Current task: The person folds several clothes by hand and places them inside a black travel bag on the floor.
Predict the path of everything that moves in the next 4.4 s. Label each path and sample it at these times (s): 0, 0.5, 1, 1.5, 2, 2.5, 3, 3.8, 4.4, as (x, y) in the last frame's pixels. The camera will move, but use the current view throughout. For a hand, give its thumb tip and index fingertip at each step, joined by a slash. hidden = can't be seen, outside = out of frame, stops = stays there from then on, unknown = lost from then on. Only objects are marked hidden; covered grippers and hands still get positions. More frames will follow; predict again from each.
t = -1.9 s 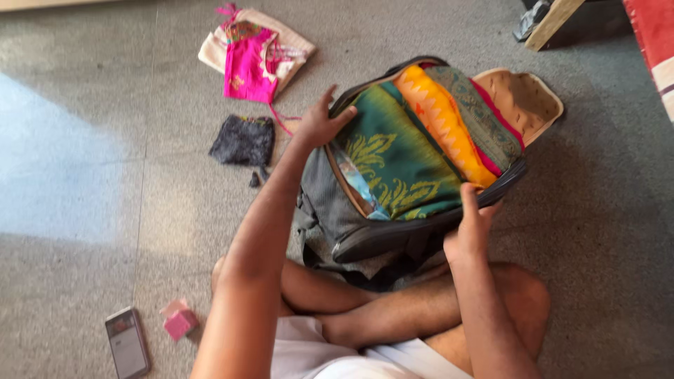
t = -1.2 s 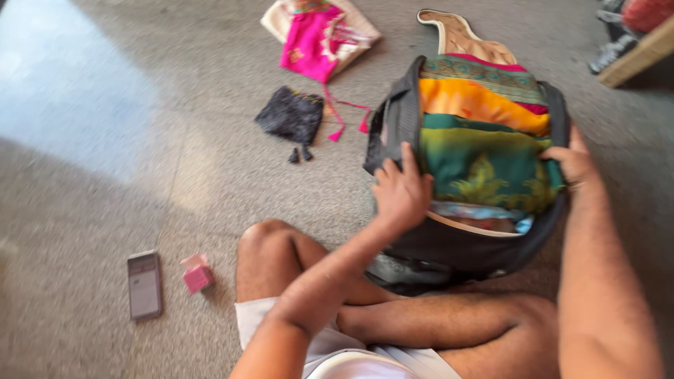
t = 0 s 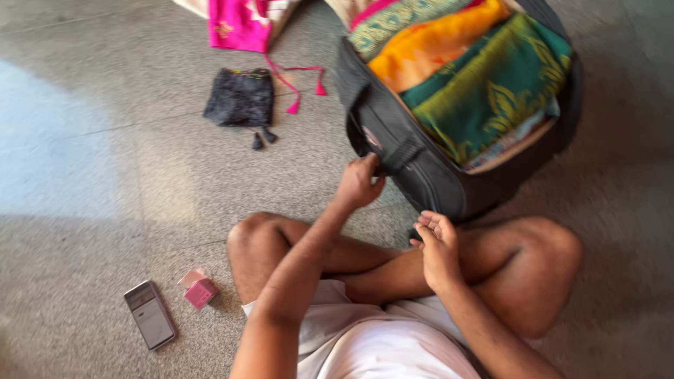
black travel bag: (458, 111) (484, 115) (465, 111) (452, 111) (458, 104) (460, 103) (449, 110) (456, 99) (457, 105)
left hand: (385, 174)/(379, 162) (441, 84)/(425, 79) (465, 77)/(466, 43) (405, 172)/(400, 169) (397, 189)/(396, 191) (400, 172)/(383, 171) (367, 187)/(356, 185) (360, 188)/(354, 187) (360, 190)/(356, 187)
right hand: (421, 219)/(425, 209) (422, 225)/(456, 215) (418, 229)/(425, 217) (437, 231)/(438, 231) (433, 217)/(435, 217) (348, 119)/(356, 121) (325, 85)/(327, 85) (396, 135)/(387, 122) (391, 138)/(381, 122)

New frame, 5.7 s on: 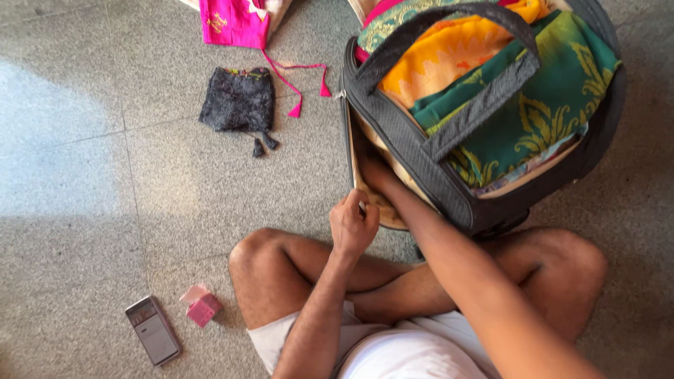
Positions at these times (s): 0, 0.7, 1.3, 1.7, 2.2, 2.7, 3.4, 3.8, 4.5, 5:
black travel bag: (479, 118) (465, 117) (462, 122) (471, 119) (469, 114) (475, 113) (467, 115) (469, 104) (473, 101) (458, 108)
left hand: (368, 201)/(364, 202) (372, 203)/(367, 203) (379, 203)/(364, 190) (416, 206)/(394, 191) (412, 207)/(388, 190) (410, 208)/(388, 190) (392, 178)/(395, 183) (401, 169)/(368, 149) (416, 96)/(369, 81) (421, 92)/(367, 77)
right hand: (361, 159)/(360, 146) (372, 186)/(372, 178) (375, 184)/(372, 182) (320, 111)/(325, 106) (322, 99)/(329, 96) (327, 87)/(338, 99) (442, 251)/(445, 253) (456, 243)/(460, 233) (559, 25)/(545, 17) (521, 49)/(520, 27)

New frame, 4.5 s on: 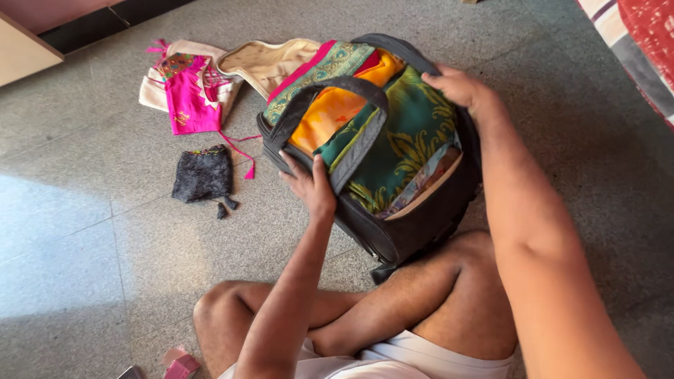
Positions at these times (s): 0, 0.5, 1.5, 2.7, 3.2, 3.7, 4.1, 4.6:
black travel bag: (374, 147) (363, 156) (366, 167) (352, 168) (355, 160) (348, 138) (348, 146) (352, 166)
dark grey patterned blouse with tassels: (202, 175) (202, 175) (202, 175) (202, 175) (202, 175) (195, 176) (272, 209) (346, 252)
left hand: (316, 157)/(278, 151) (321, 152)/(275, 149) (350, 196)/(311, 173) (412, 218)/(421, 185) (236, 199)/(228, 187) (214, 191)/(210, 190) (283, 239)/(280, 239) (330, 269)/(325, 267)
right hand: (419, 77)/(415, 70) (396, 101)/(396, 82) (372, 155)/(384, 128) (402, 240)/(405, 210) (360, 261)/(364, 219) (353, 250)/(352, 214) (343, 235)/(341, 196) (350, 219)/(352, 179)

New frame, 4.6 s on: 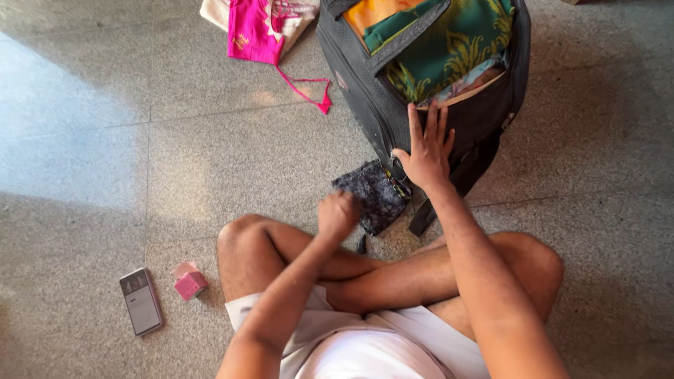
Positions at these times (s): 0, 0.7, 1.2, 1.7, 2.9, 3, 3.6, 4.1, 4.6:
black travel bag: (427, 74) (423, 97) stops
dark grey patterned blouse with tassels: (373, 196) (365, 191) (366, 194) (355, 205) (408, 226) (408, 229) (410, 231) (414, 238) (425, 240)
left hand: (355, 204)/(350, 203) (339, 200)/(331, 198) (336, 197)/(331, 193) (376, 228)/(376, 226) (341, 223)/(343, 205) (337, 231)/(344, 208) (331, 236)/(340, 213) (371, 233)/(366, 215) (368, 221)/(368, 216)
right hand: (394, 152)/(412, 105) (356, 205)/(355, 195) (348, 220)/(349, 205) (369, 193)/(369, 196) (454, 189)/(447, 180) (452, 190)/(446, 187) (464, 188)/(457, 181) (413, 206)/(403, 203) (426, 194)/(417, 191)

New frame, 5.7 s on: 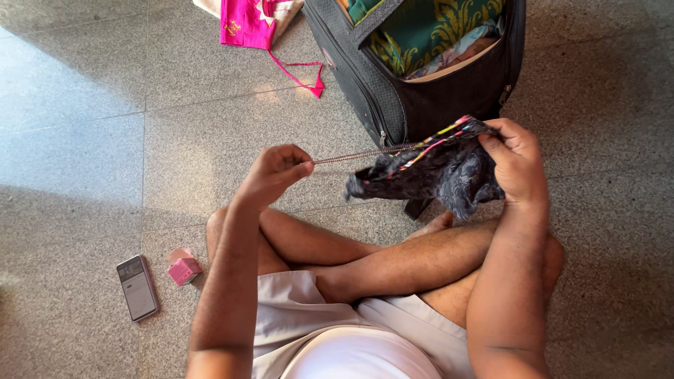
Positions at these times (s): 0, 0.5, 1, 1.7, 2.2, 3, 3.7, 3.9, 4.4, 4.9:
black travel bag: (419, 63) (419, 63) (419, 63) (419, 63) (419, 63) (432, 57) stops
dark grey patterned blouse with tassels: (434, 171) (389, 169) (374, 168) (355, 176) (347, 203) (289, 172) (305, 152) (302, 154) (303, 162) (305, 156)
left hand: (312, 167)/(312, 166) (410, 224)/(385, 169) (376, 194)/(382, 188) (257, 141)/(286, 121) (206, 131)/(241, 109) (177, 123)/(195, 117) (302, 194)/(306, 172) (299, 201)/(310, 177) (295, 195)/(304, 181) (304, 173)/(298, 160)
right hand: (479, 135)/(472, 128) (409, 160)/(398, 149) (380, 185)/(383, 157) (477, 146)/(476, 144) (498, 158)/(495, 155) (307, 67)/(309, 59) (331, 170)/(343, 164) (326, 202)/(336, 173) (362, 209)/(364, 198) (337, 207)/(335, 200)

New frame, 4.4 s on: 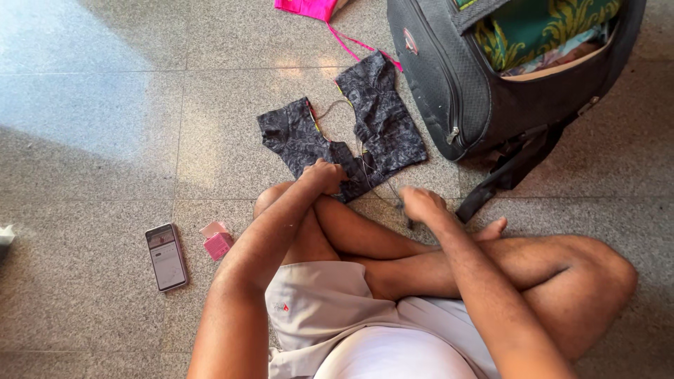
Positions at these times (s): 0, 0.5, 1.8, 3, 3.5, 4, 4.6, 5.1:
dark grey patterned blouse with tassels: (350, 156) (352, 150) (357, 139) (347, 160) (344, 153) (348, 151) (341, 157) (340, 158)
left hand: (336, 188)/(346, 176) (348, 168)/(343, 154) (353, 163)/(352, 151) (297, 143)/(287, 136) (282, 138)/(264, 140) (293, 127)/(286, 129) (273, 135)/(271, 133) (276, 131)/(270, 134)
right hand: (404, 212)/(407, 201) (379, 206)/(377, 199) (377, 215)/(371, 211) (407, 174)/(411, 167) (389, 117)/(399, 107) (373, 116)/(382, 115) (384, 134)/(404, 121) (381, 122)/(405, 108)

